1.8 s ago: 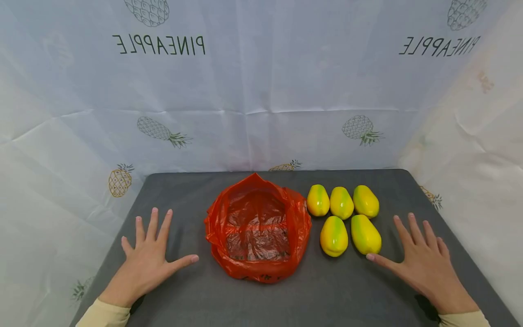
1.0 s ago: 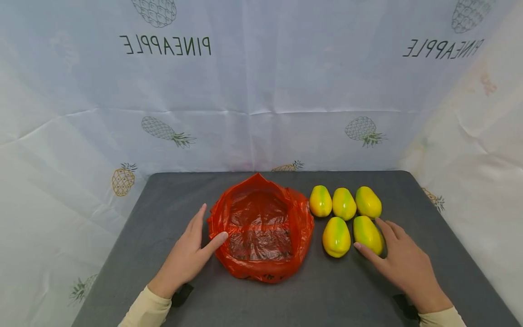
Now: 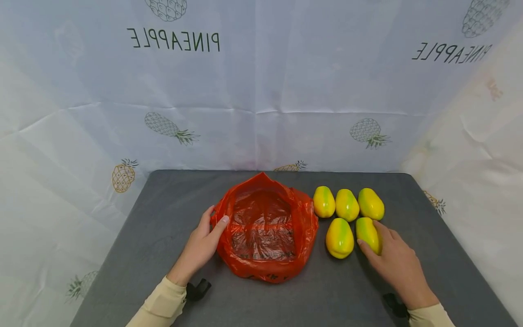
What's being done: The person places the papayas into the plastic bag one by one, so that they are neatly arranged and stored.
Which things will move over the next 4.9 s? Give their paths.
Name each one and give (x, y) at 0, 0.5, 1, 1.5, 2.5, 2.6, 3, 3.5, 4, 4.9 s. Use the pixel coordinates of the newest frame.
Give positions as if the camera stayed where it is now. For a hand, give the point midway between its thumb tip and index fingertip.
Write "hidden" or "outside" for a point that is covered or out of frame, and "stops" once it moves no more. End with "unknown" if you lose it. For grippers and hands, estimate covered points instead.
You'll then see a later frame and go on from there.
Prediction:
yellow-green papaya: (369, 235) (371, 235) (355, 213) (304, 194) (246, 202) (245, 203) (244, 202) (244, 203) (243, 203) (251, 207)
right hand: (370, 233) (373, 234) (355, 213) (304, 193) (243, 201) (242, 202) (242, 202) (241, 204) (242, 201) (348, 192)

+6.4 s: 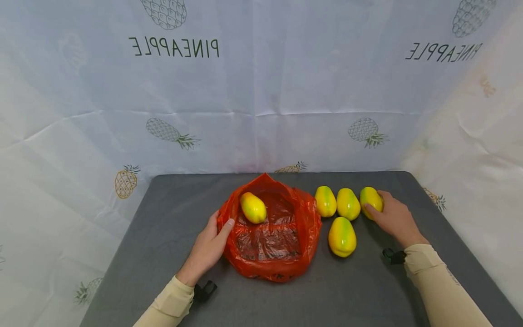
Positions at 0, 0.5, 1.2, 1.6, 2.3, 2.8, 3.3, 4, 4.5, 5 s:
yellow-green papaya: (371, 203) (376, 200) (355, 188) (335, 185) (279, 198) (253, 222) (247, 232) (243, 236) (243, 236) (249, 238)
right hand: (376, 199) (380, 196) (356, 186) (335, 183) (277, 196) (250, 222) (242, 233) (238, 239) (238, 240) (250, 230)

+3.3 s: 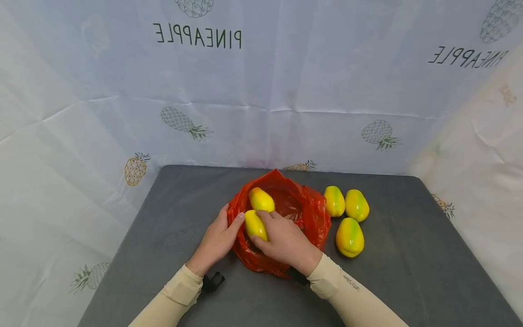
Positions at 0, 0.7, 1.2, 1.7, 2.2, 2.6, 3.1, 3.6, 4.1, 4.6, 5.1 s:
yellow-green papaya: (356, 205) (356, 205) (356, 205) (356, 205) (356, 205) (356, 205) (363, 202) (362, 201) (361, 201) (364, 199) (360, 190)
right hand: (252, 227) (248, 233) (248, 235) (261, 225) (326, 196) (353, 196) (359, 197) (357, 198) (357, 199) (360, 196) (354, 187)

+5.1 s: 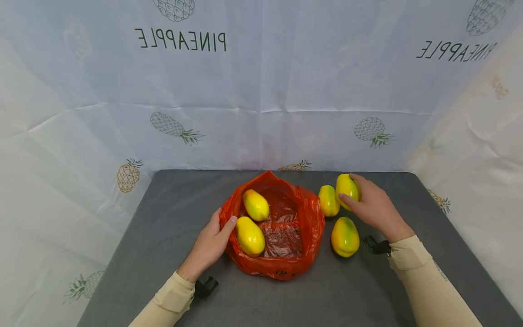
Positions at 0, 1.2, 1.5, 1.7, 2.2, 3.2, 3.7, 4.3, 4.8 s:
yellow-green papaya: (347, 191) (286, 188) (275, 192) (271, 194) (267, 196) (267, 194) (268, 194) (277, 198) (277, 198)
right hand: (347, 186) (284, 186) (272, 191) (268, 193) (265, 195) (267, 193) (268, 196) (272, 198) (327, 213)

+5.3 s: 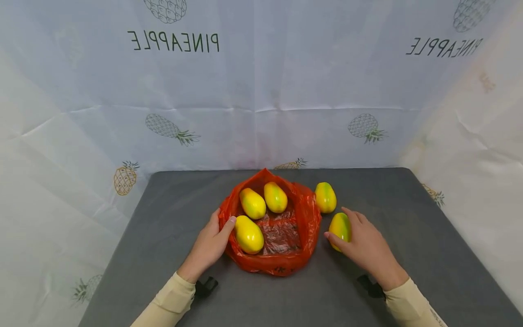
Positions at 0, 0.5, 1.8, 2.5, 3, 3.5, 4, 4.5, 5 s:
yellow-green papaya: (340, 231) (339, 230) (342, 217) (302, 204) (279, 220) (272, 231) (272, 236) (273, 240) (273, 241)
right hand: (335, 224) (338, 225) (339, 211) (297, 201) (274, 217) (266, 231) (264, 235) (265, 239) (266, 241)

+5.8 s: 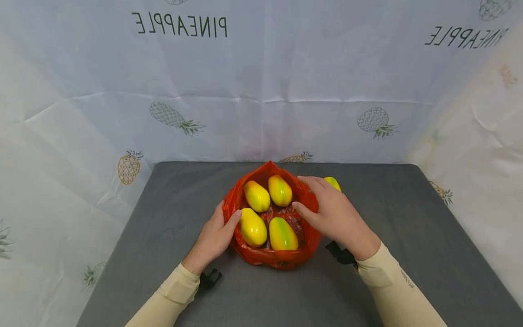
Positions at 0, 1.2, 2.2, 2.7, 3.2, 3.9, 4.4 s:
yellow-green papaya: (333, 183) (332, 186) (330, 187) (331, 188) (338, 184) (335, 181) (311, 188)
right hand: (296, 194) (331, 183) (328, 187) (329, 186) (335, 182) (330, 178) (304, 187)

